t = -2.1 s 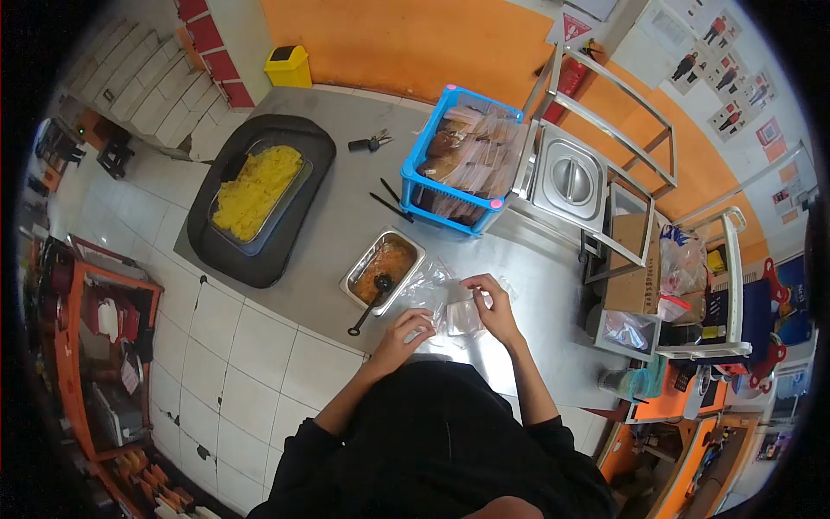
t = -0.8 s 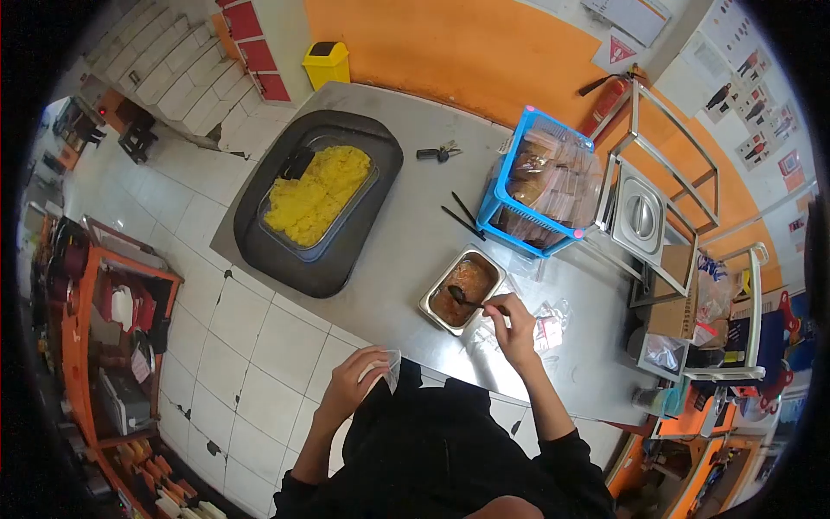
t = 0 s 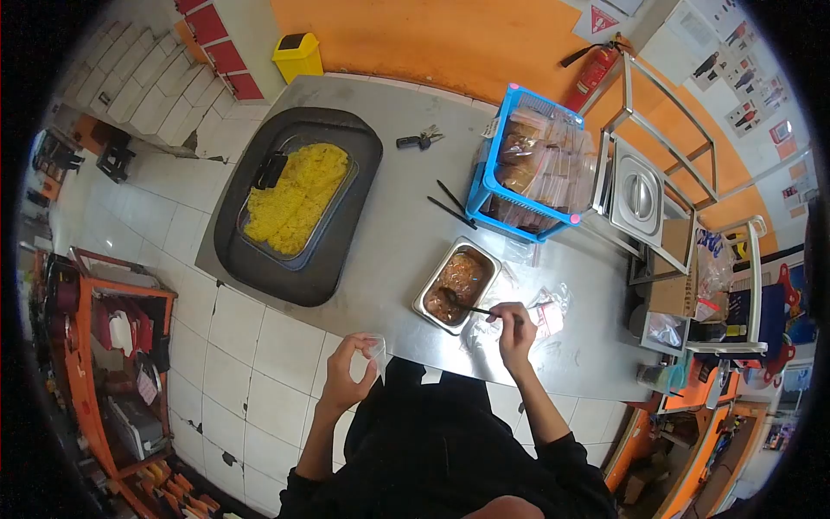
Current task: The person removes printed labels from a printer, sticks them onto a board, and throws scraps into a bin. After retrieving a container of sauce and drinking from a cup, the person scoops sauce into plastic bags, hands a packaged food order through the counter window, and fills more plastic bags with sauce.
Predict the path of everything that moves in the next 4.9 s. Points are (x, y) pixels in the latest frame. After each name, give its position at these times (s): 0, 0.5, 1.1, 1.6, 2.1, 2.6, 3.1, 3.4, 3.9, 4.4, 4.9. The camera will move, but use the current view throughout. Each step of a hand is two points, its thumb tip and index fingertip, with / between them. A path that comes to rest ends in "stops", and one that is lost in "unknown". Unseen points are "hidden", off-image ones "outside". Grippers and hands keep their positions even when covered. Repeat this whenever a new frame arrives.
black ladle: (467, 308) (466, 305) (474, 303) (482, 300) (483, 302) (476, 316) (480, 305) (482, 305) (477, 306) (477, 305) (465, 322)
small clear plastic bag: (375, 353) (378, 352) (403, 350) (410, 347) (396, 349) (389, 353) (386, 351) (381, 345) stops
left hand: (374, 356)/(367, 351) (379, 353)/(372, 347) (409, 347)/(398, 307) (417, 346)/(405, 303) (405, 349)/(388, 308) (397, 351)/(379, 314) (393, 349)/(377, 314) (389, 347)/(373, 317) (387, 342)/(378, 324) (386, 343)/(378, 328) (387, 348)/(381, 337)
right hand: (504, 308)/(498, 309) (498, 291)/(488, 295) (520, 289)/(507, 293) (532, 292)/(519, 298) (531, 299)/(519, 303) (519, 317)/(507, 317) (531, 307)/(518, 309) (531, 310)/(521, 311) (514, 316)/(506, 317) (514, 316)/(505, 317) (512, 330)/(502, 328)

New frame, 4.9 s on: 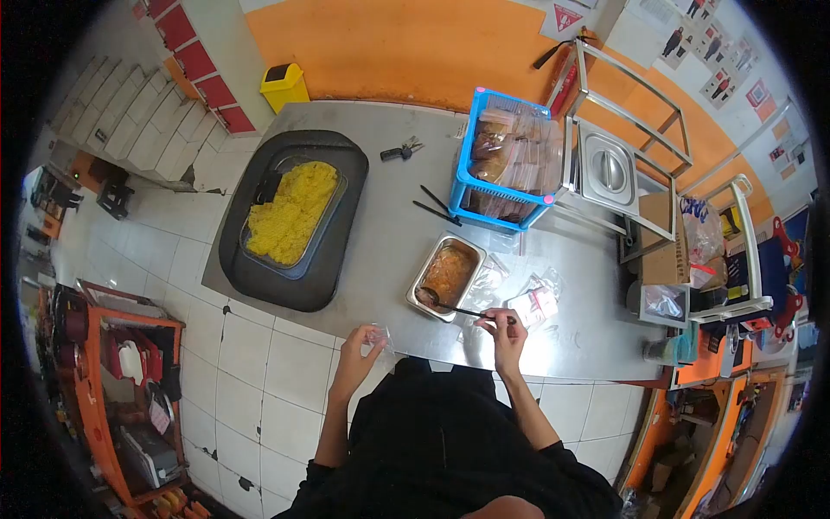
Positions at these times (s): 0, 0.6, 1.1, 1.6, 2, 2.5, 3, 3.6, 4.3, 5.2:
black ladle: (456, 310) (466, 301) (472, 299) (482, 285) (446, 316) (455, 303) (469, 295) (470, 296) (463, 291) (474, 291)
small clear plastic bag: (376, 337) (375, 340) (371, 334) (387, 293) (377, 303) (370, 312) (371, 311) (371, 312) (370, 313) (383, 304)
left hand: (384, 340)/(378, 330) (383, 341)/(375, 330) (383, 334)/(365, 312) (399, 295)/(387, 273) (387, 303)/(372, 283) (379, 313)/(366, 293) (380, 314)/(368, 293) (382, 314)/(368, 295) (381, 315)/(368, 296) (392, 309)/(381, 288)
right hand: (501, 311)/(491, 310) (512, 302)/(502, 304) (516, 301)/(506, 303) (528, 281)/(519, 285) (462, 330)/(463, 326) (491, 296)/(481, 298) (517, 291)/(506, 295) (511, 298)/(501, 300) (506, 278)/(494, 284) (516, 284)/(506, 289)

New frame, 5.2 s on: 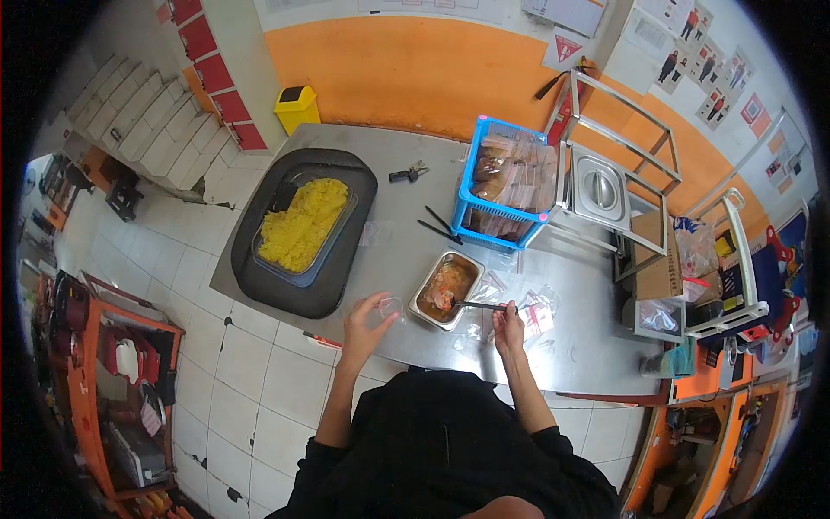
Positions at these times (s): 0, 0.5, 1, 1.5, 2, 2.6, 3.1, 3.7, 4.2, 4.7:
black ladle: (473, 305) (477, 298) (491, 255) (477, 244) (455, 254) (447, 253) stops
small clear plastic bag: (386, 309) (407, 288) (420, 275) (438, 271) (439, 269) stops
left hand: (395, 313)/(386, 293) (414, 292)/(408, 264) (429, 281)/(419, 243) (443, 278)/(431, 235) (450, 274)/(428, 229) stops
right hand: (513, 298)/(504, 303) (519, 289)/(509, 293) (540, 225)/(528, 234) (496, 211)/(500, 218) (450, 258)/(458, 250) (460, 252)/(464, 248) (463, 261)/(468, 258) stops

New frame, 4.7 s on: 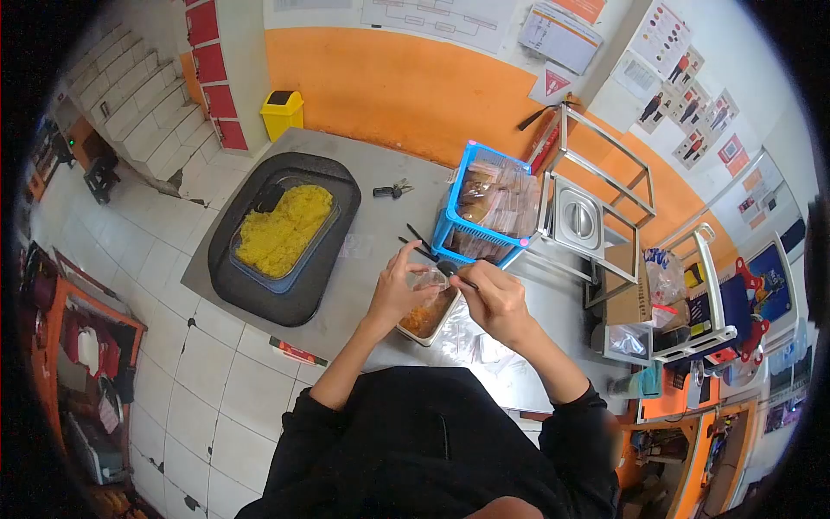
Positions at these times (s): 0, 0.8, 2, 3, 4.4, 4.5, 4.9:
black ladle: (447, 269) (502, 261) hidden hidden hidden hidden hidden
small clear plastic bag: (428, 280) (423, 281) (501, 314) outside hidden hidden hidden
left hand: (438, 287)/(417, 239) (431, 287)/(414, 243) (498, 310)/(502, 284) outside unknown
right hand: (455, 278)/(462, 276) (564, 240)/(548, 245) (525, 324)/(529, 323) outside unknown

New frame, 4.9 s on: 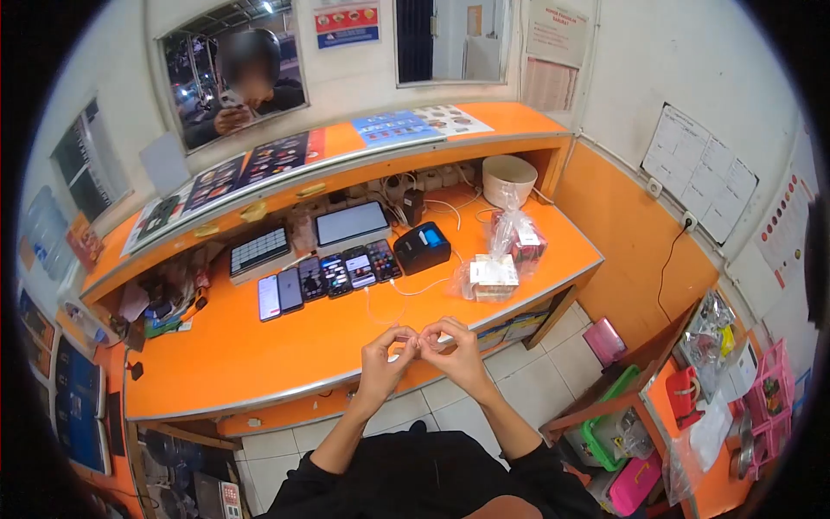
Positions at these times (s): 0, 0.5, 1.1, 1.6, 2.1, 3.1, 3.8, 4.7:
small clear plastic bag: (418, 346) (434, 292) (437, 284) (449, 284) (447, 285) (447, 286) (452, 282) (436, 304)
left hand: (414, 337)/(415, 335) (429, 291)/(428, 289) (431, 284)/(428, 282) (441, 284)/(437, 280) (440, 283)/(436, 282) (441, 285)/(437, 283) (446, 281)/(442, 280) (429, 304)/(425, 303)
right hand: (420, 342)/(426, 336) (507, 270)/(504, 269) (535, 210)/(533, 213) (520, 214)/(520, 208) (515, 217)/(516, 210) (528, 197)/(533, 193) (601, 223)/(583, 244) (496, 267)/(498, 261)

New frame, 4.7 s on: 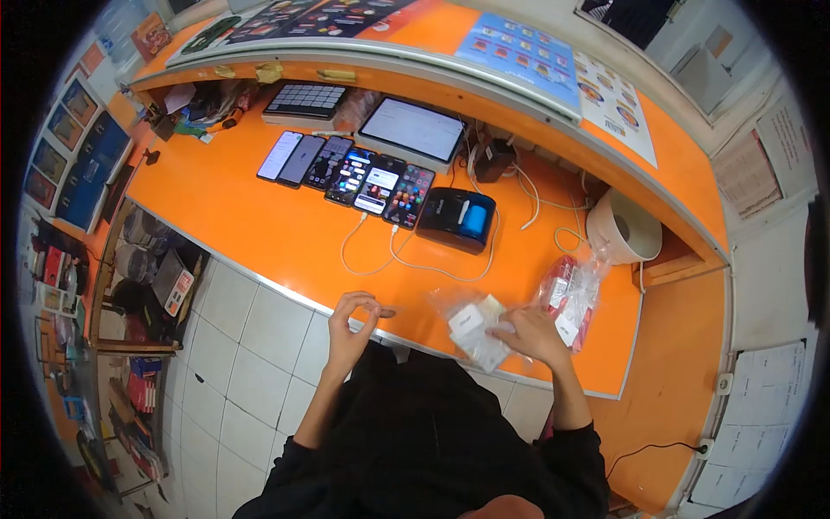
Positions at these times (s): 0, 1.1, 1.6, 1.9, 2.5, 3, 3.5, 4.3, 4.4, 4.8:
small clear plastic bag: (384, 313) (199, 359) (143, 323) (139, 319) (108, 339) (104, 405) (99, 424) (73, 403) (74, 395) (74, 365)
bagged white food box: (480, 330) (206, 159) outside outside (127, 55) hidden hidden hidden hidden hidden
left hand: (377, 306)/(374, 302) (194, 361)/(191, 362) (135, 328)/(138, 326) (134, 323)/(136, 324) (102, 342)/(108, 345) (102, 410)/(102, 411) (100, 430)/(97, 431) (83, 445)/(81, 445) (84, 445)/(82, 444) (85, 436)/(83, 434)
right hand: (496, 330)/(509, 322) (240, 132)/(254, 146) outside outside (92, 302)/(85, 285) (104, 403)/(102, 401) (99, 421)/(98, 421) (71, 399)/(70, 398) (70, 390)/(70, 389) (71, 361)/(71, 359)

